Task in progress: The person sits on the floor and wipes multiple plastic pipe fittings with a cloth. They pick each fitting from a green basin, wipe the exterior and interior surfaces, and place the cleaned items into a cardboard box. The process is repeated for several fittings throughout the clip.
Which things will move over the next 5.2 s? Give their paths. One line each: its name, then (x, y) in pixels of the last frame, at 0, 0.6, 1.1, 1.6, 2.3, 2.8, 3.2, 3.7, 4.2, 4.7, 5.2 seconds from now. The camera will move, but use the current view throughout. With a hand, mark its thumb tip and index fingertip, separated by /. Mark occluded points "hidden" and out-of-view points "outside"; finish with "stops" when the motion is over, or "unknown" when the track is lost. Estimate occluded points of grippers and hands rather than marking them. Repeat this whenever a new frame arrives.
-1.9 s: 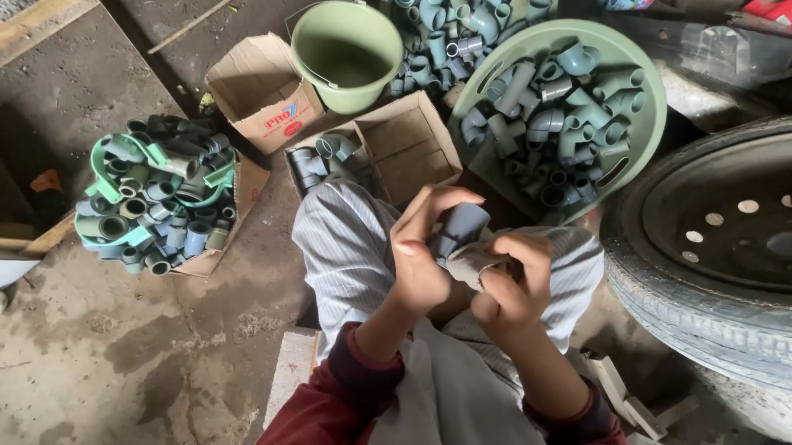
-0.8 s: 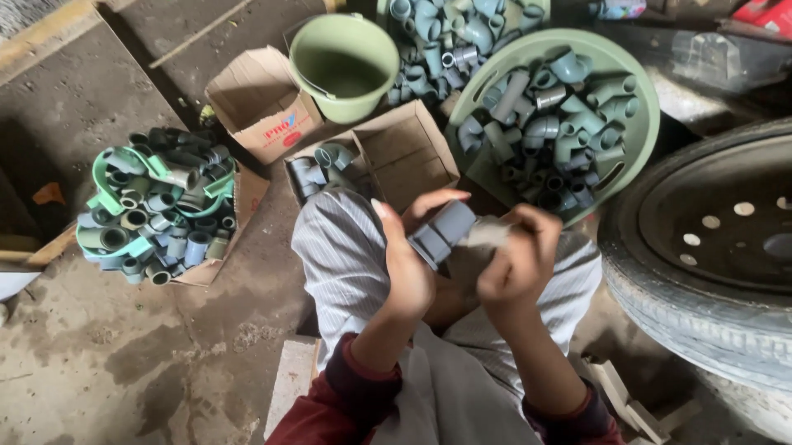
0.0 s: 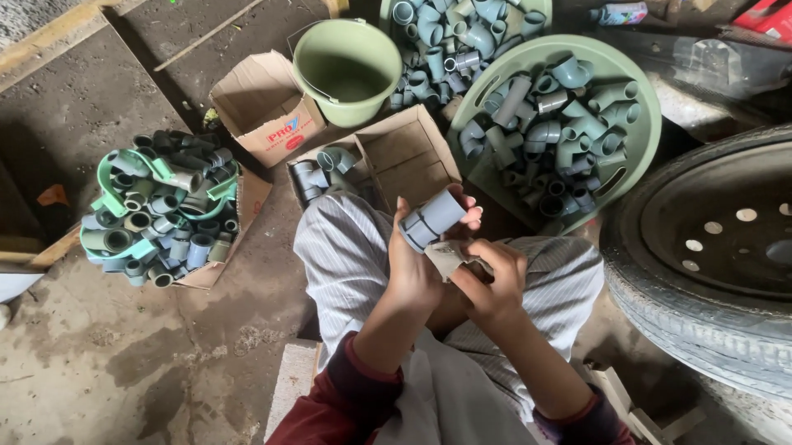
gray-beige wiping cloth: (450, 258) (471, 239) (450, 264) (441, 284) (461, 258) (477, 250) (451, 269) (459, 242) (502, 222) (467, 270) (466, 275)
gray straight pipe coupling: (433, 219) (432, 246) (436, 278) (444, 253) (428, 263) (448, 241) (450, 235) (434, 256) (439, 225) (431, 250) (428, 247)
left hand: (404, 199)/(459, 189) (363, 242)/(447, 204) (399, 358)/(416, 240) (350, 223)/(412, 200) (383, 348)/(377, 223) (345, 229)/(391, 173) (355, 224)/(411, 170) (386, 312)/(405, 203) (383, 191)/(453, 184) (380, 197)/(436, 234) (363, 235)/(442, 230)
right hand: (468, 256)/(454, 274) (491, 244)/(478, 251) (478, 274)/(473, 283) (465, 291)/(446, 297) (488, 266)/(478, 267) (491, 249)/(480, 228) (481, 247)/(465, 252) (487, 250)/(467, 256) (521, 222)/(517, 224) (460, 258)/(465, 243) (458, 242)/(445, 231)

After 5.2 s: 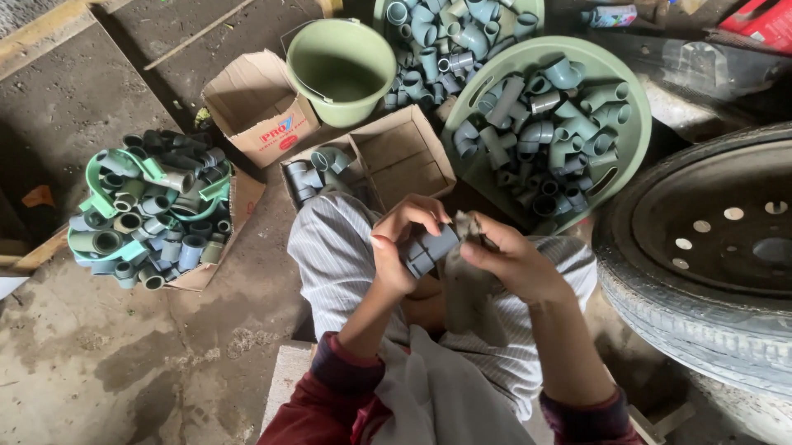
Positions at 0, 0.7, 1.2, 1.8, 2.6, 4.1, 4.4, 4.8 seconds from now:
gray-beige wiping cloth: (468, 278) (363, 218) (365, 207) (400, 192) (400, 192) (524, 163) (470, 166) (446, 191)
gray straight pipe coupling: (429, 250) (351, 187) hidden hidden hidden hidden hidden hidden
large blue-gray pipe elbow: hidden hidden hidden hidden (550, 180) (409, 158) (439, 182) (425, 187)
left hand: (364, 238)/(443, 232) (348, 189)/(348, 170) (343, 176)/(350, 168) (495, 196)/(500, 193) (506, 185)/(493, 165) (397, 166)/(409, 119) (438, 172)/(449, 131) (402, 147)/(443, 161)
right hand: (457, 244)/(445, 233) (362, 179)/(378, 177) (380, 173)/(385, 172) (519, 206)/(527, 197) (569, 197)/(564, 206) (541, 172)/(553, 146) (477, 178)/(484, 167) (459, 189)/(454, 193)

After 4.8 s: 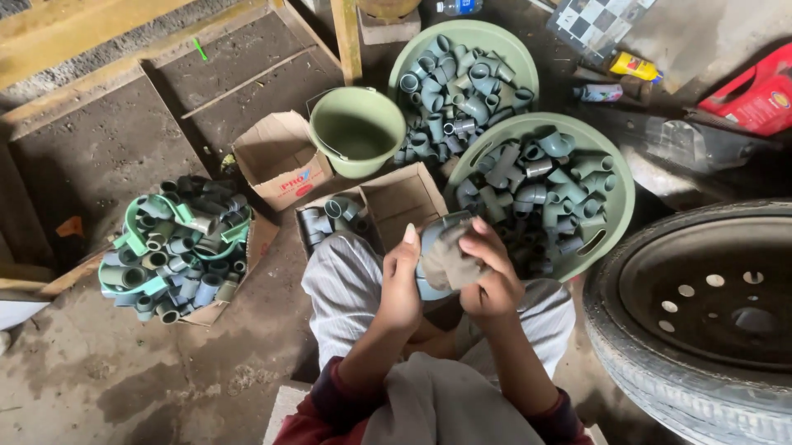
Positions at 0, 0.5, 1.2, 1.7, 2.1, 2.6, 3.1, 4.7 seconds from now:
gray-beige wiping cloth: (450, 258) (456, 249) (460, 279) (461, 228) (455, 249) (455, 246) (453, 268) (487, 230)
large blue-gray pipe elbow: (433, 256) (440, 281) (421, 261) (428, 259) (394, 227) (422, 257) (427, 268) (438, 252)
left hand: (416, 224)/(448, 235) (442, 258)/(450, 237) (377, 246)/(409, 231) (426, 263)/(410, 241) (350, 217)/(382, 208) (428, 257)/(416, 232) (406, 233)/(421, 257) (393, 234)/(419, 218)
right hand: (462, 258)/(457, 261) (454, 253)/(451, 246) (467, 243)/(456, 246) (464, 228)/(469, 228) (464, 252)/(467, 263) (447, 229)/(445, 226) (438, 292)/(440, 282) (481, 235)/(494, 214)

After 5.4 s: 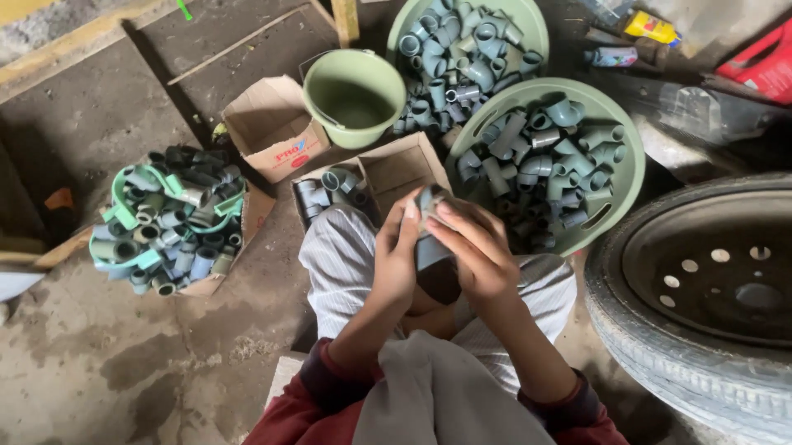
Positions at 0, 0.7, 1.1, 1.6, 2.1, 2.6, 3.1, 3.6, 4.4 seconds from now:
gray-beige wiping cloth: (438, 210) (444, 249) (431, 254) (445, 249) (459, 267) (437, 281) (502, 241) (433, 328) hidden
large blue-gray pipe elbow: (428, 232) (421, 224) (407, 230) (402, 232) (402, 213) (415, 223) (426, 260) (432, 268) (431, 280)
left hand: (410, 209)/(427, 190) (380, 220)/(405, 188) (363, 228)/(388, 193) (368, 230)/(415, 200) (375, 214)/(406, 190) (419, 260)/(385, 183) (437, 319)/(400, 226) (415, 329)/(409, 224) (454, 265)/(460, 258)
right hand: (444, 237)/(425, 226) (449, 259)/(431, 261) (429, 274)/(419, 263) (461, 264)/(447, 242) (472, 291)/(473, 273) (440, 259)/(429, 252) (443, 274)/(454, 277) (466, 281)/(460, 293) (470, 274)/(473, 276)

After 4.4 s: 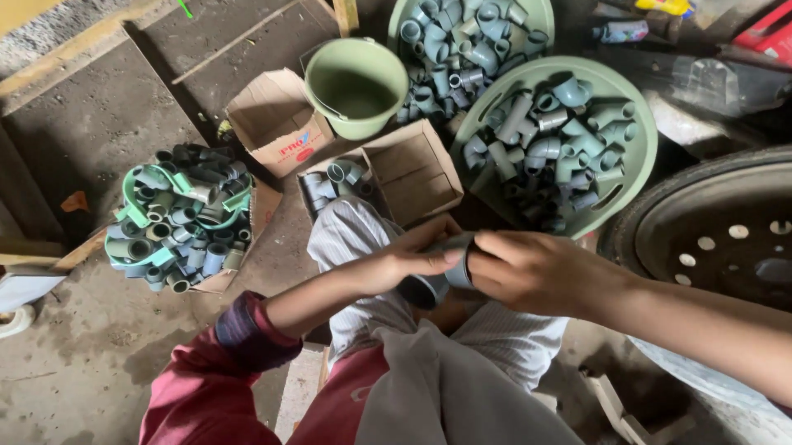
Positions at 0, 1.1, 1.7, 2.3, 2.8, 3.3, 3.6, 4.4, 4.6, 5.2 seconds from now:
gray-beige wiping cloth: hidden (593, 261) (465, 235) (482, 219) (472, 234) (475, 243) (485, 207) (471, 255) (453, 270) (438, 251)
large blue-gray pipe elbow: (437, 272) (438, 251) (432, 207) (449, 238) (442, 216) (432, 228) (426, 222) (436, 228) stops
left hand: (459, 256)/(466, 249) (415, 244)/(462, 217) (411, 224)/(418, 169) (439, 244)/(457, 196) (426, 225)/(445, 186) (397, 203)/(424, 186) (395, 202)/(410, 184) (390, 200)/(428, 170) (426, 225)/(421, 169) (406, 200)/(433, 184)
right hand: (476, 265)/(480, 266) (597, 232)/(598, 213) (483, 265)/(466, 261) (486, 226)/(463, 218) (468, 249)/(453, 232) (486, 244)/(475, 229) (452, 241)/(444, 232) (465, 254)/(449, 247) (451, 277)/(434, 271) (441, 274)/(418, 275)

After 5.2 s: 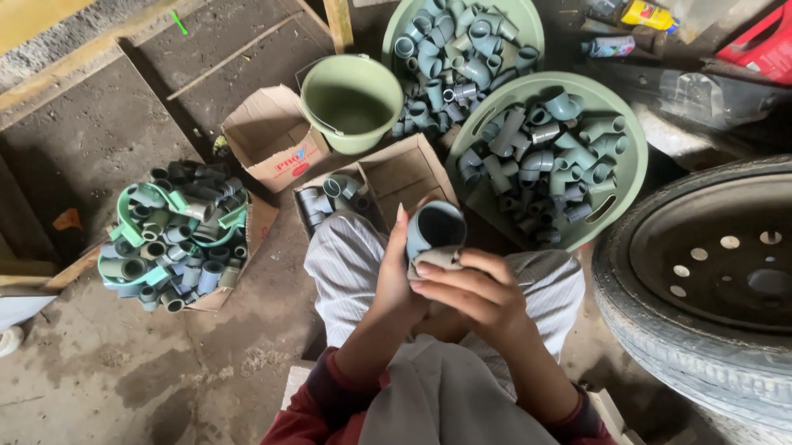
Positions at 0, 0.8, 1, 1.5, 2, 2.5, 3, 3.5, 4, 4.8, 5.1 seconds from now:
gray-beige wiping cloth: (438, 261) (394, 318) (362, 318) (362, 318) (362, 318) (362, 318) (362, 318) (362, 318) (362, 318) (531, 234) (508, 241)
large blue-gray pipe elbow: (436, 235) (361, 269) (352, 269) (360, 190) (352, 203) hidden hidden hidden hidden hidden hidden
gray-green pipe tee: (499, 173) (499, 173) (499, 173) (499, 173) (499, 173) (499, 173) (498, 167) (460, 200) (416, 217) (491, 198) (478, 214)
left hand: (405, 209)/(432, 193) (328, 252)/(349, 239) (333, 257)/(335, 246) (338, 196)/(343, 184) (335, 201)/(337, 191) (496, 191)/(491, 178) (510, 174)/(498, 168) (466, 209)/(456, 204) (421, 231)/(414, 228) (475, 223)/(469, 192) (467, 237)/(462, 213)
right hand: (441, 284)/(417, 285) (371, 319)/(367, 306) (386, 267)/(379, 266) (364, 204)/(376, 183) (365, 197)/(367, 191) (500, 190)/(510, 181) (490, 193)/(502, 185) (466, 233)/(485, 211) (367, 324)/(367, 317) (508, 250)/(534, 255) (511, 196)/(511, 194)

